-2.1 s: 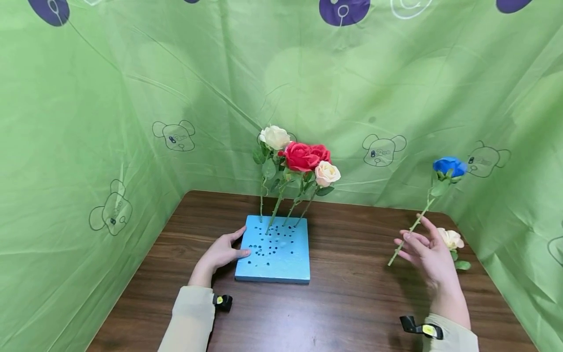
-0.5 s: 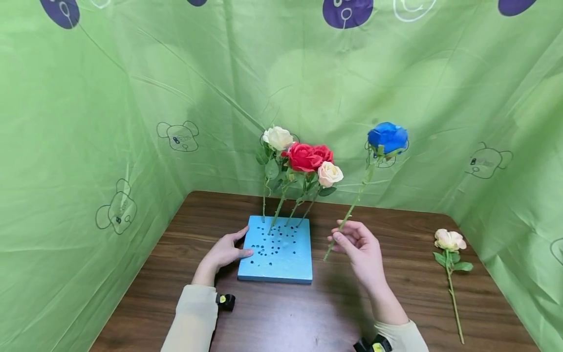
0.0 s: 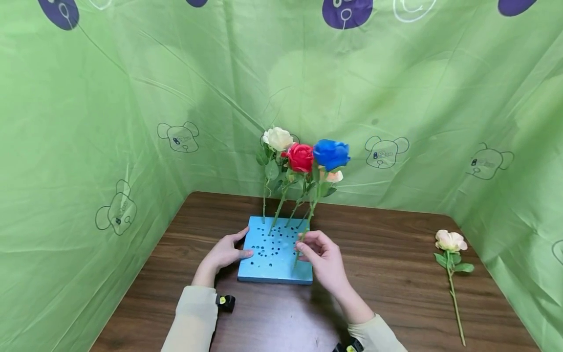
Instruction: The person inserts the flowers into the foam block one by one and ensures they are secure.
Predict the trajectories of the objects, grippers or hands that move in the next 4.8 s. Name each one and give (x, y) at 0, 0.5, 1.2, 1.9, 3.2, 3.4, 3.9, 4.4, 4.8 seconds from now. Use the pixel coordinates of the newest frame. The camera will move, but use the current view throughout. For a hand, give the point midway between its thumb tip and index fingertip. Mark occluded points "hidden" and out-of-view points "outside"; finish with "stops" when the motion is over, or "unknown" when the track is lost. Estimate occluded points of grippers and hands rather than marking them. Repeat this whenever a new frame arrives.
blue rose with green stem: (320, 184) (302, 192) (303, 200) (302, 204) (299, 207) (301, 205) (292, 204) (298, 208) (321, 220)
right hand: (297, 244) (282, 243) (275, 235) (275, 236) (271, 238) stops

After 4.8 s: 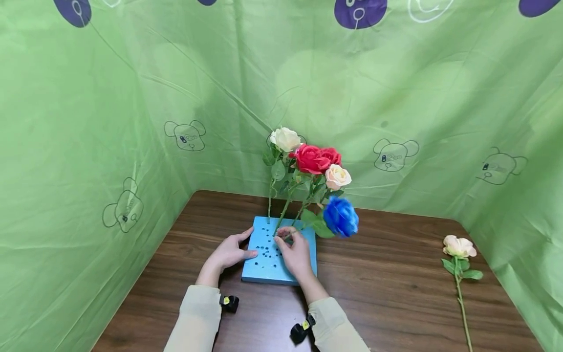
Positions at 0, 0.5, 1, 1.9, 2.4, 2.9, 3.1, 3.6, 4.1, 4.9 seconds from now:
blue rose with green stem: (326, 222) (330, 246) (331, 231) (305, 205) (294, 195) (299, 191) (299, 191) (299, 195) (302, 198) (328, 232)

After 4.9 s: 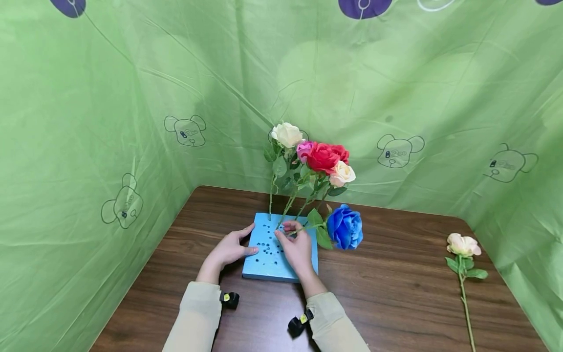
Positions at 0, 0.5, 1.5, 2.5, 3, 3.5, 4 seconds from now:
blue rose with green stem: (330, 230) (313, 193) (317, 191) stops
right hand: (277, 229) (280, 231) (282, 233) (283, 229) (293, 233) (340, 244) (427, 261)

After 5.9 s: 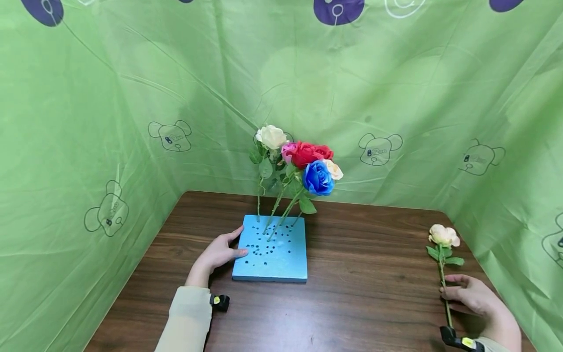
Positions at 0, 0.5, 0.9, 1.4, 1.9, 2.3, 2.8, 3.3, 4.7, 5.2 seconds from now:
peach rose with green stem: (442, 263) (434, 238) (435, 216) (422, 196) (396, 182) (369, 192) (326, 205) (293, 213) (274, 211) (293, 220)
right hand: (447, 289) (437, 269) (433, 250) (413, 242) (380, 234) (346, 241) (306, 249) (279, 245) (265, 243) (266, 240)

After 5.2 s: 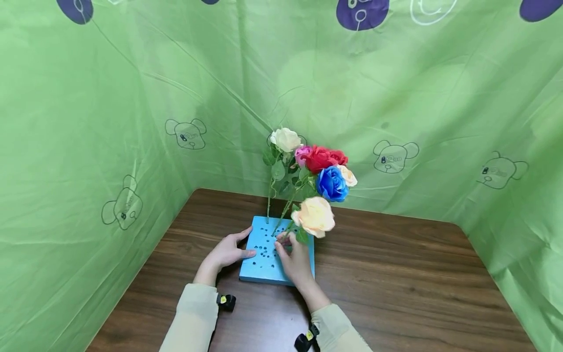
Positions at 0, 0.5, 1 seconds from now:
peach rose with green stem: (306, 225) (327, 255) (325, 220)

